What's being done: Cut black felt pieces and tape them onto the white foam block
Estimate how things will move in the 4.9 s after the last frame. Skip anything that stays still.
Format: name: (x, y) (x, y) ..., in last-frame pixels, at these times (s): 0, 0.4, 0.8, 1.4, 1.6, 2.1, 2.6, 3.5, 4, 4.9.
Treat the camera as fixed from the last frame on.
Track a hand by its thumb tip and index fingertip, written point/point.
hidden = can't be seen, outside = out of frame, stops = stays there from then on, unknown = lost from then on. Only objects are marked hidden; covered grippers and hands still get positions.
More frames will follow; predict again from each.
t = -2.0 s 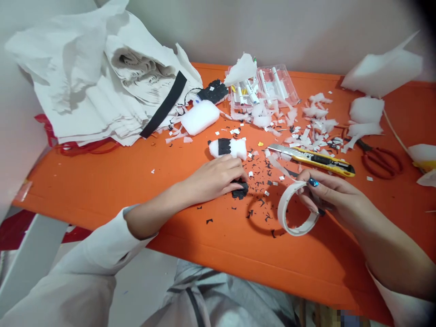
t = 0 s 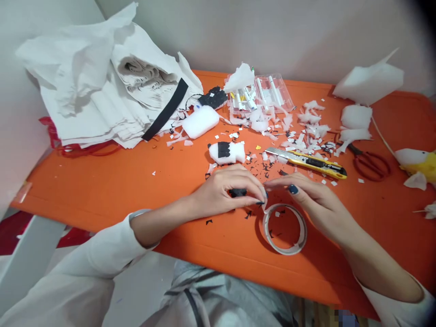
left hand: (262, 201)/(265, 205) (263, 208)/(268, 210) (258, 188)/(256, 190) (263, 193)/(257, 195) (259, 193)/(256, 195) (258, 196)/(254, 201) (257, 195)/(252, 201) (259, 193)/(252, 199) (259, 194)/(252, 200) (256, 194)/(256, 198)
right hand: (287, 188)/(269, 190) (269, 196)/(256, 200) (277, 194)/(274, 194) (266, 194)/(269, 195) (267, 195)/(268, 196) (268, 199)/(269, 197) (267, 194)/(268, 202) stops

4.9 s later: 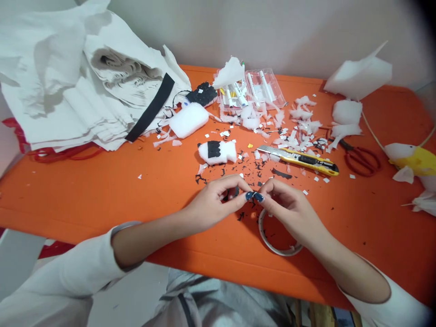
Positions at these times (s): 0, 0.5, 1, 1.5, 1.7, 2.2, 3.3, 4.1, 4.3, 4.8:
red-handled scissors: (358, 157) (358, 157) (358, 157) (358, 157) (358, 157) (358, 157) (358, 157) (404, 156) (414, 156) (284, 231)
small black felt piece: (254, 195) (255, 194) (254, 195) (254, 199) (253, 202) hidden (251, 202) (244, 189) (243, 187) (242, 183)
left hand: (248, 197)/(249, 200) (248, 197)/(244, 203) (248, 197)/(245, 204) (247, 199)/(246, 202) (249, 201)/(244, 208) (238, 193)/(240, 194) (244, 200)/(244, 203) (239, 190)/(240, 194) (239, 187)/(238, 192) (242, 186)/(234, 192)
right hand: (256, 196)/(261, 204) (257, 194)/(261, 203) (256, 195)/(260, 204) (256, 199)/(258, 208) (257, 204)/(257, 211) (262, 194)/(251, 176) (256, 199)/(255, 202) unknown

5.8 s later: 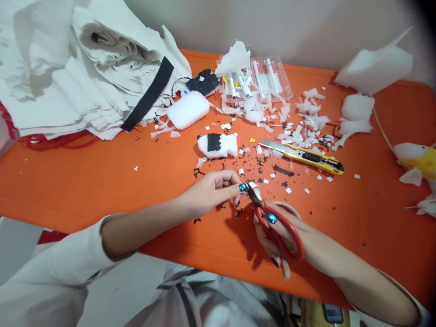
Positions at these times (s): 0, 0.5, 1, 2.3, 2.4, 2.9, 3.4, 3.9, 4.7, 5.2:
right hand: (263, 219)/(260, 232) (263, 219)/(263, 231) (263, 220)/(258, 229) (268, 221)/(266, 239) (269, 221)/(264, 235) (267, 223)/(262, 234) (264, 221)/(263, 233) (267, 220)/(261, 237) (264, 225)/(262, 230) (263, 223)/(251, 222)

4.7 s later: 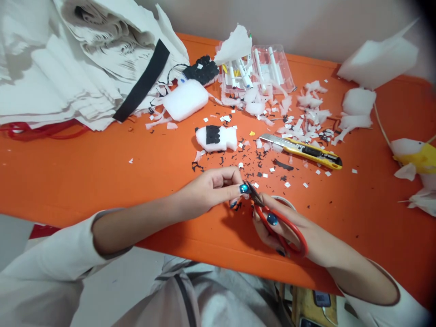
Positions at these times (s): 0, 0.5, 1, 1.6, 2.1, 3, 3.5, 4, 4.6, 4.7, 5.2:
red-handled scissors: (271, 219) (270, 219) (282, 219) (292, 165) stops
small black felt piece: (247, 188) (247, 188) (248, 189) (239, 167) (246, 181) (257, 206) (253, 195) (256, 198) stops
left hand: (252, 191)/(236, 196) (252, 189)/(237, 196) (250, 189)/(237, 196) (239, 169)/(232, 174) (244, 194)/(248, 196) (250, 207)/(251, 210) (248, 193)/(246, 201) (250, 198)/(250, 206) (251, 202)/(250, 210) stops
right hand: (263, 218)/(260, 224) (263, 217)/(249, 216) (284, 211)/(261, 227) (294, 171)/(289, 161) (269, 199)/(256, 205) (262, 205)/(260, 210) (264, 204)/(261, 201) (263, 207)/(256, 204) (263, 205)/(258, 206) (262, 205)/(259, 206) (279, 190)/(270, 188)

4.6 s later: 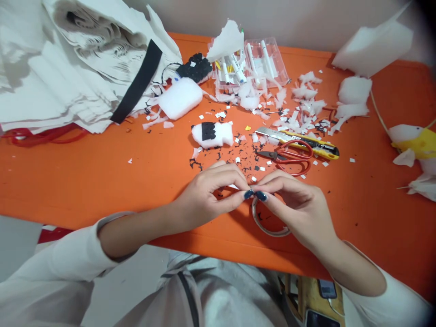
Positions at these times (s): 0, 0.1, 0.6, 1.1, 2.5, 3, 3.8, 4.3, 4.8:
fish-shaped white foam block with black felt band: (213, 134) (213, 134) (213, 134) (213, 134) (213, 134) (213, 134) (213, 134) (211, 135) (232, 151)
small black felt piece: (253, 192) (253, 192) (253, 192) (240, 173) (229, 158) (233, 167) (236, 175) (249, 160) (251, 154)
left hand: (246, 193)/(245, 201) (247, 193)/(245, 202) (246, 194)/(246, 200) (233, 177)/(233, 183) (226, 156)/(224, 159) (229, 167)/(231, 170) (233, 174)/(232, 179) (209, 149)/(201, 111) (220, 165)/(230, 140)
right hand: (258, 195)/(253, 196) (258, 196)/(254, 197) (274, 180)/(265, 179) (287, 162)/(274, 151) (239, 179)/(221, 159) (244, 170)/(238, 166) (241, 171)/(240, 178) (250, 160)/(252, 165) (255, 155)/(255, 158)

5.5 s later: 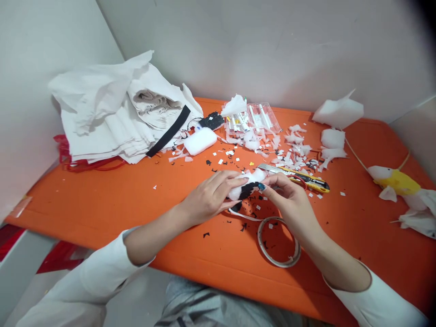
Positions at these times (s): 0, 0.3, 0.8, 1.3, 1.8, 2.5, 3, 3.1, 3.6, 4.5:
fish-shaped white foam block with black felt band: (246, 186) (247, 186) (247, 188) (247, 190) (248, 191) (249, 189) (224, 165) stops
left hand: (238, 200)/(248, 182) (237, 198)/(247, 182) (240, 202)/(247, 185) (242, 205)/(248, 187) (242, 206)/(244, 181) (241, 201)/(243, 176) (224, 173)/(227, 157) (227, 179)/(234, 175) (235, 208)/(233, 210) (229, 187)/(229, 186)
right hand: (260, 185)/(260, 189) (259, 186)/(259, 190) (260, 186)/(260, 191) (261, 188)/(262, 192) (267, 183)/(273, 185) (265, 182)/(265, 169) (267, 187)/(268, 184) (255, 202)/(258, 199) (250, 202)/(240, 207) (249, 201)/(252, 208)

